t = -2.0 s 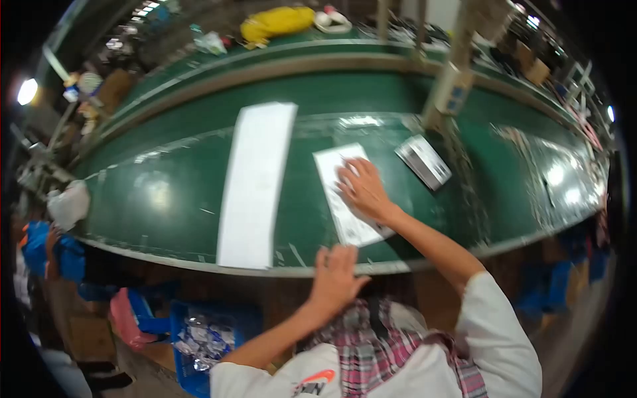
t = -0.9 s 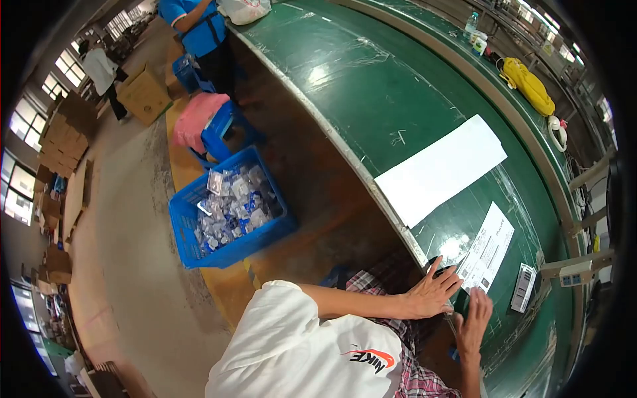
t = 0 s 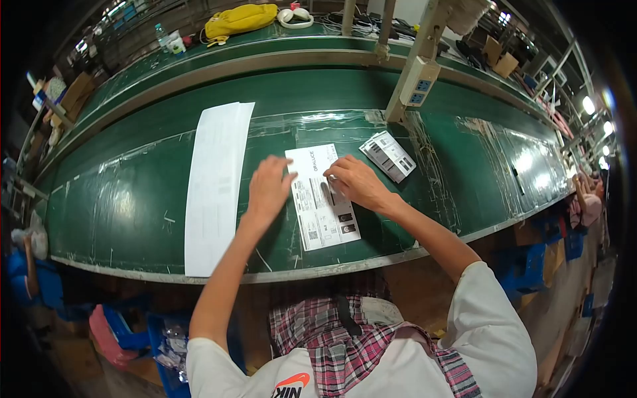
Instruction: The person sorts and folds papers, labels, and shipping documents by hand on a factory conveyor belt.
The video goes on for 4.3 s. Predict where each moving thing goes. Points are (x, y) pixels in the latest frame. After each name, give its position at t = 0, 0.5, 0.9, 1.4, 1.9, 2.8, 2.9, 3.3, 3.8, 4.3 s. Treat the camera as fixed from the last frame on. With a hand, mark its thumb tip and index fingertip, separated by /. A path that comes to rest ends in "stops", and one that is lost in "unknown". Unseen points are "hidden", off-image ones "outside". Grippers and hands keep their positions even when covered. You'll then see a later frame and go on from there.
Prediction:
printed instruction leaflet: (321, 196) (323, 198) (328, 209) stops
left hand: (293, 175)/(288, 164) (295, 163)/(288, 153) (301, 189)/(307, 182) (297, 197)/(309, 180) (296, 206)/(304, 200) (297, 209)/(302, 203) stops
right hand: (336, 183)/(329, 177) (335, 160)/(333, 138) (344, 181)/(337, 176) (351, 191)/(339, 187) (352, 195)/(336, 188) (352, 194)/(341, 188) (352, 196)/(342, 190) (353, 196)/(341, 191) (350, 197)/(343, 191) (357, 198)/(342, 192)

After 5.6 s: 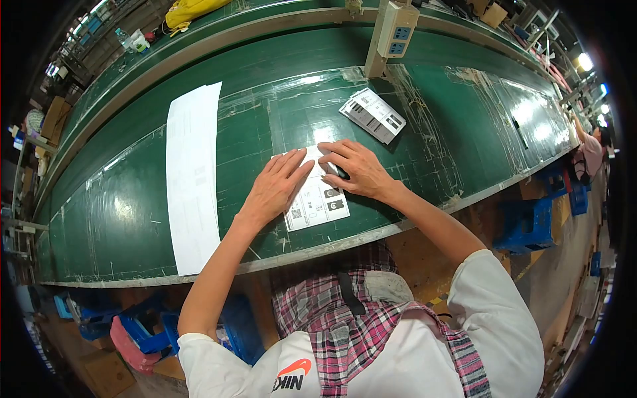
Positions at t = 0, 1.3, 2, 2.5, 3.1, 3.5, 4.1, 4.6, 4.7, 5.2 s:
printed instruction leaflet: (312, 187) (311, 187) (300, 145) (302, 166) (299, 163) stops
left hand: (299, 180)/(310, 160) (288, 162)/(279, 157) (267, 164)/(270, 150) (283, 190)/(278, 180) (281, 180)/(278, 163) (277, 177)/(277, 166) (279, 179)/(277, 167) (286, 179)/(290, 169) (287, 186)/(292, 176) (281, 197)/(292, 177)
right hand: (328, 177)/(325, 163) (328, 174)/(325, 157) (333, 141)/(328, 129) (330, 173)/(326, 166) (322, 164)/(316, 139) (324, 159)/(317, 152) (322, 162)/(315, 153) (323, 162)/(313, 150) (323, 162)/(313, 150) (319, 168)/(300, 160)

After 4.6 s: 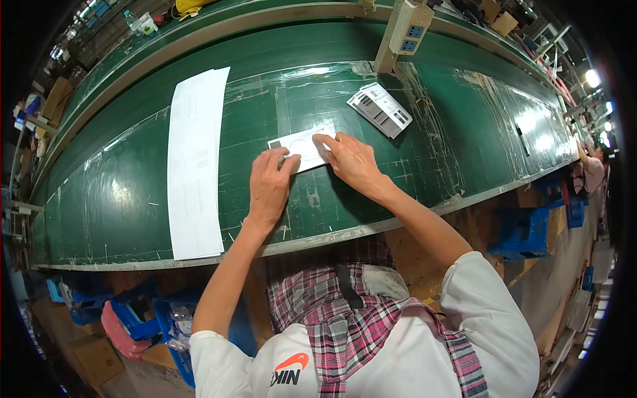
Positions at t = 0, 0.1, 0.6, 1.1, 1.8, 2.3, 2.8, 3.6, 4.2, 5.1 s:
printed instruction leaflet: (304, 150) (304, 151) (302, 151) (303, 152) (305, 143) (307, 160) (313, 165) (313, 168) stops
left hand: (291, 166)/(295, 156) (292, 173)/(297, 163) (285, 183)/(297, 164) (286, 173)/(291, 151) (285, 161)/(292, 150) (286, 137)/(291, 135) (299, 158)/(295, 139) (309, 193)/(308, 169) (308, 191)/(309, 172) (295, 177)/(294, 158)
right hand: (329, 152)/(320, 139) (329, 152)/(319, 139) (325, 158)/(306, 148) (328, 156)/(306, 149) (320, 158)/(310, 148) (317, 142)/(310, 141) (319, 150)/(317, 147) (326, 184)/(325, 164) (328, 185)/(324, 163) (332, 169)/(325, 157)

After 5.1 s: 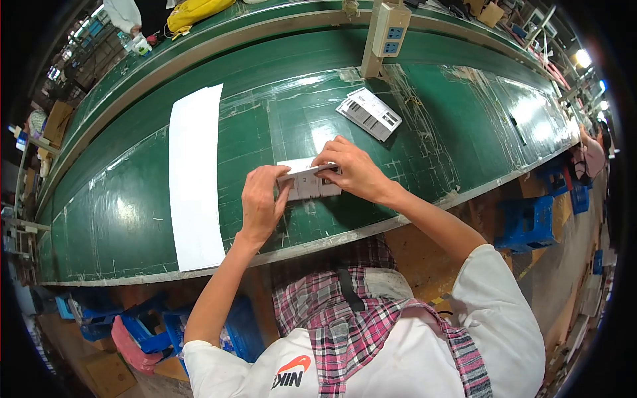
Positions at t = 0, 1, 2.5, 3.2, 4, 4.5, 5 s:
left hand: (289, 186)/(286, 168) (283, 171)/(292, 172) (278, 170)/(278, 164) (298, 197)/(299, 178) (293, 184)/(285, 162) (286, 180)/(279, 160) (305, 195)/(302, 171)
right hand: (323, 176)/(316, 164) (316, 171)/(310, 165) (313, 166)/(315, 166) stops

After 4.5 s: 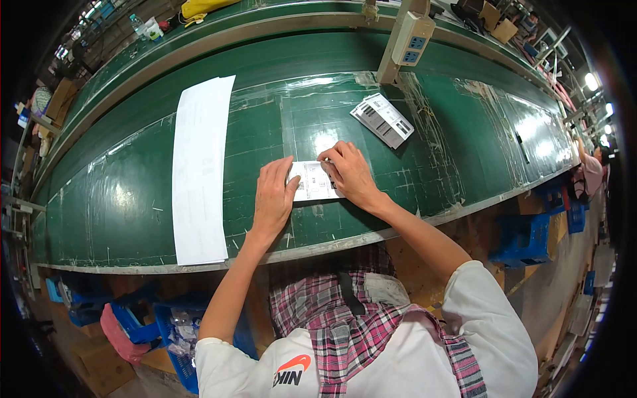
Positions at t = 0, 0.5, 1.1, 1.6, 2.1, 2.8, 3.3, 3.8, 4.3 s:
left hand: (296, 180)/(290, 158) (314, 196)/(314, 172) (312, 196)/(314, 171) (312, 197)/(313, 172) (310, 226)/(306, 190) (309, 191)/(307, 167) (307, 195)/(307, 168) (307, 195)/(306, 168) (305, 178)/(303, 160)
right hand: (324, 165)/(322, 160) (324, 164)/(322, 158) (325, 165)/(322, 157) (323, 180)/(319, 168) (324, 182)/(323, 168) (325, 185)/(325, 169) (347, 200)/(349, 170) (352, 231)/(349, 201) (324, 179)/(321, 164)

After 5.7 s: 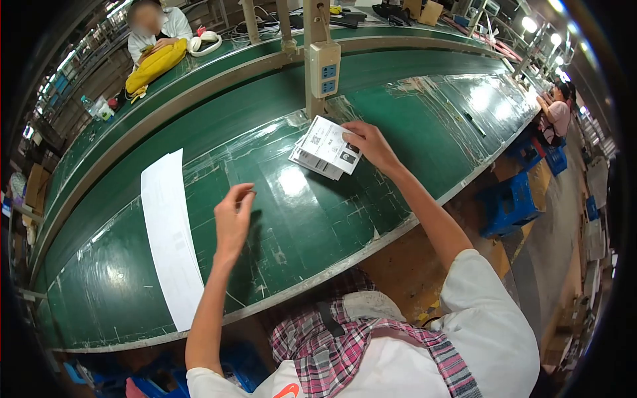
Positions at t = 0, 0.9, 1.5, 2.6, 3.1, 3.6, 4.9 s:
printed instruction leaflet: (331, 144) (333, 145) (322, 156) (312, 158) (320, 152) hidden (358, 163)
long white paper sheet: (168, 240) (168, 240) (168, 240) (168, 240) (170, 236) hidden (266, 246)
left hand: (250, 194)/(251, 185) (308, 177)/(298, 152) (314, 186)/(309, 164) (202, 325)/(185, 304) (194, 325)/(193, 321) unknown
right hand: (343, 138)/(339, 133) (350, 137)/(346, 132) (334, 149)/(334, 140) (266, 211)/(257, 211) (322, 148)/(322, 137) unknown

